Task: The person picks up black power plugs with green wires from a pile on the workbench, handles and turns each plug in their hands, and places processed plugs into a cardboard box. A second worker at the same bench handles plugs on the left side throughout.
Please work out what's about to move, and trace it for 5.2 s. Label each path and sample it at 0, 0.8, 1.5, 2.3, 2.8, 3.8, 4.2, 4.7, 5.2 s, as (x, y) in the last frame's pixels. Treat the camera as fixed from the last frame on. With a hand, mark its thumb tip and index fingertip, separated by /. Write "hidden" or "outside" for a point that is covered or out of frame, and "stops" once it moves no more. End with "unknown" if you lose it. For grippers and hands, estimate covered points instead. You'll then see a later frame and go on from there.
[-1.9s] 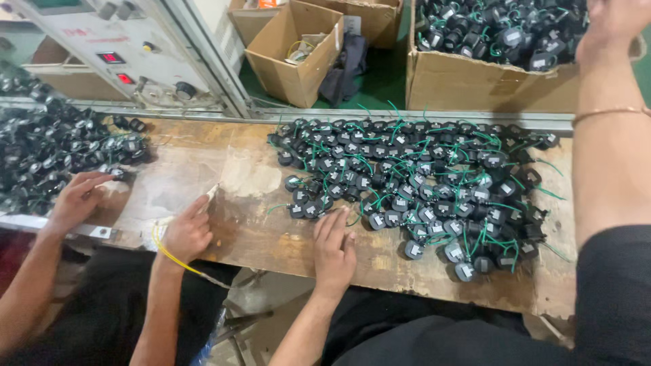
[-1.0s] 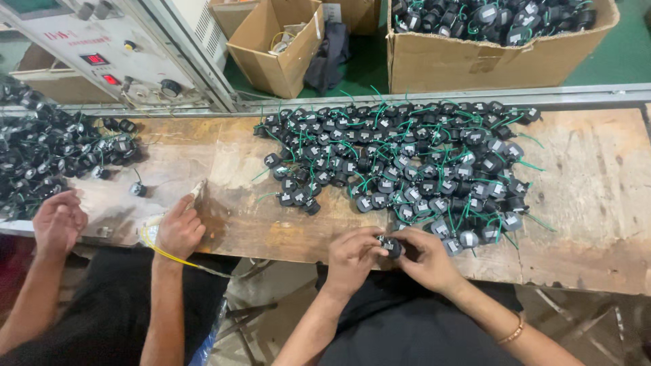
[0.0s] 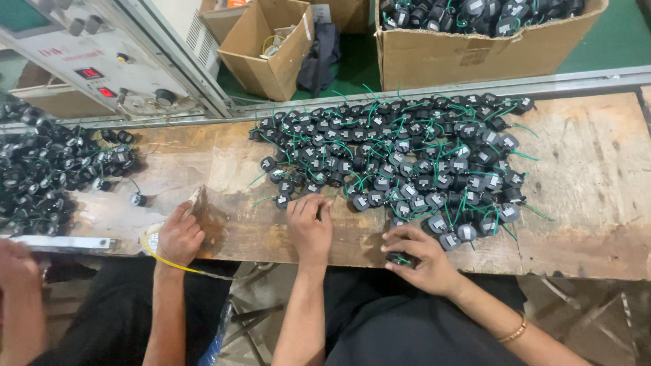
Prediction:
black plug with green wire: (318, 211) (359, 237) (386, 257) (393, 263) hidden hidden hidden hidden hidden
black plug with green wire: hidden (318, 238) (318, 238) (374, 269) (378, 269) (401, 267) (404, 266) (420, 248) (412, 254)
black plug with green wire: (282, 200) (282, 200) (282, 200) (282, 200) (282, 200) (383, 258) (387, 259) (407, 239) hidden
black plug with green wire: hidden (310, 205) (310, 205) (310, 205) (310, 205) (310, 205) (310, 205) (348, 225) (390, 246)
left hand: (329, 203)/(324, 202) (358, 226)/(358, 226) (388, 265)/(373, 256) (364, 256)/(364, 249) (380, 261)/(365, 258) (373, 252)/(370, 245) (379, 264)/(370, 256) (320, 218)/(333, 201) (373, 240)/(381, 234)
right hand: (390, 267)/(386, 250) (392, 260)/(381, 237) (383, 267)/(384, 249) (387, 286)/(380, 249) (378, 276)/(376, 257) (381, 281)/(378, 245) (385, 274)/(383, 251) (407, 254)/(398, 234) (393, 262)/(385, 233)

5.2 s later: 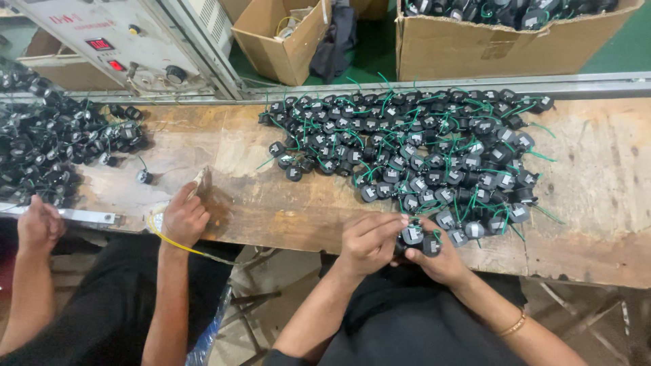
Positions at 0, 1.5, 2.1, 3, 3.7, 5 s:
black plug with green wire: (431, 245) (414, 253) (411, 254) (419, 244) (420, 246) hidden
black plug with green wire: (293, 173) (293, 173) (293, 173) (293, 173) (307, 186) (324, 204)
left hand: (392, 227)/(402, 222) (417, 252)/(416, 240) (406, 247)/(411, 233) (302, 201)/(292, 192) (321, 198)/(308, 180) (329, 196)/(326, 189)
right hand: (409, 252)/(401, 221) (394, 261)/(390, 241) (394, 258)/(396, 226) (392, 249)/(391, 223) (393, 252)/(391, 229) (554, 24)/(542, 14)

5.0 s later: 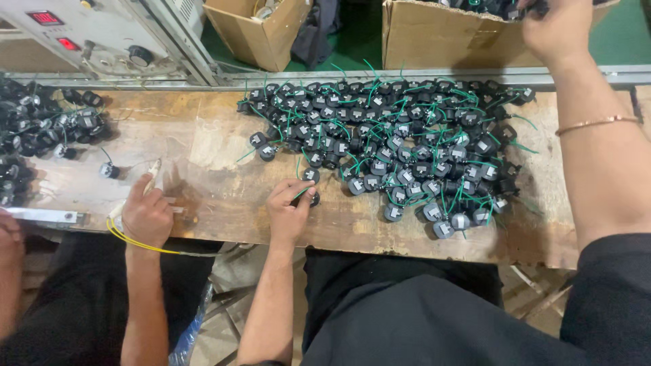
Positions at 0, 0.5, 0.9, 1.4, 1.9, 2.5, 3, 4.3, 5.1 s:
black plug with green wire: (308, 197) (308, 200) (390, 241) (383, 253) (392, 237) hidden hidden hidden hidden
black plug with green wire: (310, 176) (310, 176) (310, 176) (310, 176) (327, 193) (382, 240) (382, 240) (384, 241) (392, 237)
left hand: (313, 189)/(310, 182) (309, 201)/(307, 194) (382, 236)/(392, 227) (370, 234)/(356, 228) (322, 200)/(325, 193) (375, 241)/(372, 233) (279, 127)/(265, 115) (284, 202)/(270, 192) (367, 221)/(365, 217)
right hand: (535, 17)/(523, 6) (473, 131)/(479, 97) (376, 253)/(369, 237) (371, 260)/(370, 244) (376, 246)/(374, 215) (374, 249)/(375, 226) (373, 249)/(375, 225) (378, 249)/(367, 237) (377, 255)/(378, 221)

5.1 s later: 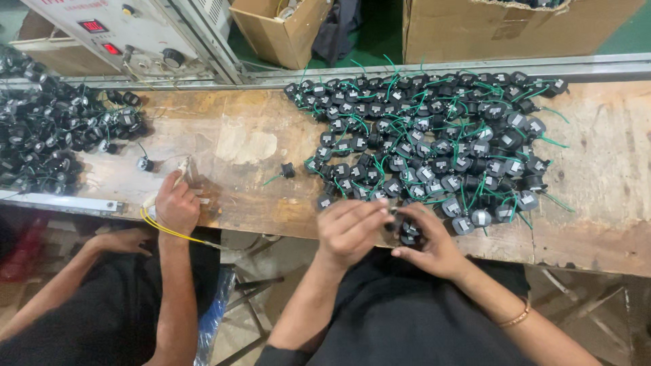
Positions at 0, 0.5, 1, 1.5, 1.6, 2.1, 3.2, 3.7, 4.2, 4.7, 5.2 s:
black plug with green wire: (392, 223) (403, 247) (423, 250) (422, 250) (423, 249) (423, 249) (436, 245) (451, 225) (443, 232) (447, 230) (450, 224)
black plug with green wire: (325, 202) (325, 202) (324, 209) (322, 214) (313, 216) (363, 236) (411, 243) (432, 217) (423, 219) (427, 221) (431, 216)
black plug with green wire: (288, 170) (288, 170) (288, 170) (288, 170) (288, 170) (288, 170) (288, 170) (293, 192) (401, 212) (406, 234) (413, 231)
left hand: (384, 216)/(382, 212) (399, 251)/(390, 243) (346, 213)/(342, 202) (334, 209)/(323, 186) (324, 211)/(321, 197) (369, 229)/(365, 222) (304, 205)/(297, 202) (292, 183)/(292, 182) (398, 201)/(398, 203) (405, 229)/(393, 220) (315, 175)/(301, 162)
right hand: (396, 253)/(398, 218) (396, 262)/(393, 240) (396, 263)/(406, 248) (396, 263)/(405, 249) (397, 262)/(405, 249) (398, 262)/(396, 227) (411, 259)/(402, 237) (440, 233)/(427, 207) (417, 242)/(411, 211) (419, 236)/(416, 214) (427, 236)/(421, 206)

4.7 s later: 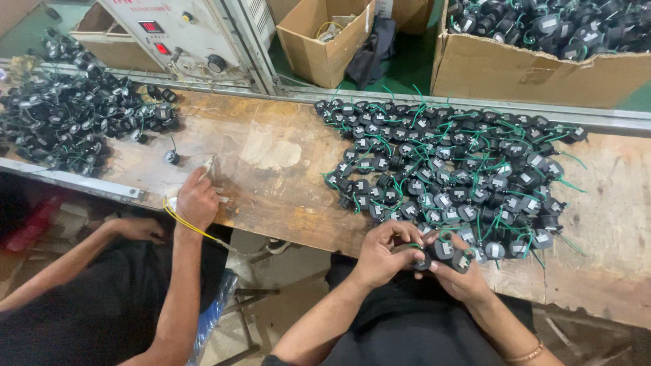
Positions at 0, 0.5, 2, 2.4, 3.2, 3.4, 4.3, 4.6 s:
black plug with green wire: (332, 182) (331, 183) (427, 258) (412, 258) hidden hidden hidden hidden
black plug with green wire: hidden hidden (332, 181) (332, 181) (332, 181) (332, 181) (328, 202) (401, 257)
left hand: (421, 254)/(410, 244) (335, 191)/(323, 176) (416, 247)/(420, 242) (414, 250)/(404, 246) (331, 199)/(317, 188) (331, 197)/(318, 185) (335, 203)/(328, 194) (401, 251)/(402, 241)
right hand: (432, 264)/(430, 241) (440, 264)/(437, 234) (433, 267)/(439, 227) (419, 267)/(436, 241) (562, 34)/outside (538, 28)/(538, 2) (401, 264)/(396, 248) (397, 275)/(394, 240)

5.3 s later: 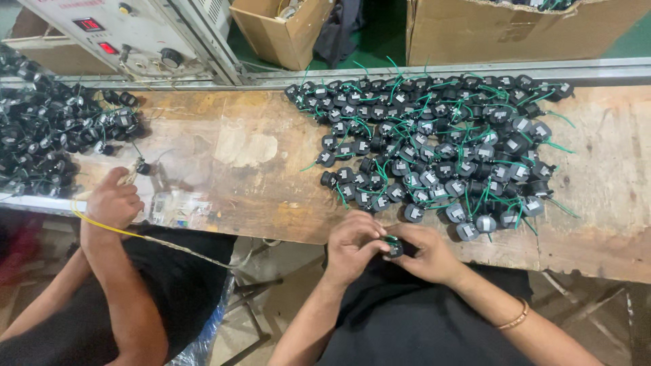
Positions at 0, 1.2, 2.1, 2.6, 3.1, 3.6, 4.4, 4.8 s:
black plug with green wire: (393, 248) (410, 246) hidden hidden hidden hidden hidden hidden
black plug with green wire: (329, 179) (397, 244) (407, 233) hidden hidden hidden hidden hidden
black plug with green wire: (346, 192) (346, 192) (329, 216) (398, 244) (425, 242) (413, 250) (418, 235) (429, 228)
black plug with green wire: hidden hidden (364, 210) (364, 210) (363, 206) (394, 245) (394, 233) (412, 218)
left hand: (383, 243)/(370, 236) (390, 240)/(394, 232) (336, 212)/(333, 206) (387, 245)/(383, 237) (378, 215)/(367, 200) (387, 229)/(388, 223) (374, 222)/(369, 212) (325, 182)/(327, 177)
right hand: (389, 256)/(388, 237) (395, 257)/(390, 229) (395, 242)/(387, 222) (391, 259)/(389, 233) (393, 256)/(407, 239) (391, 268)/(389, 230) (394, 252)/(392, 224) (416, 239)/(402, 208)

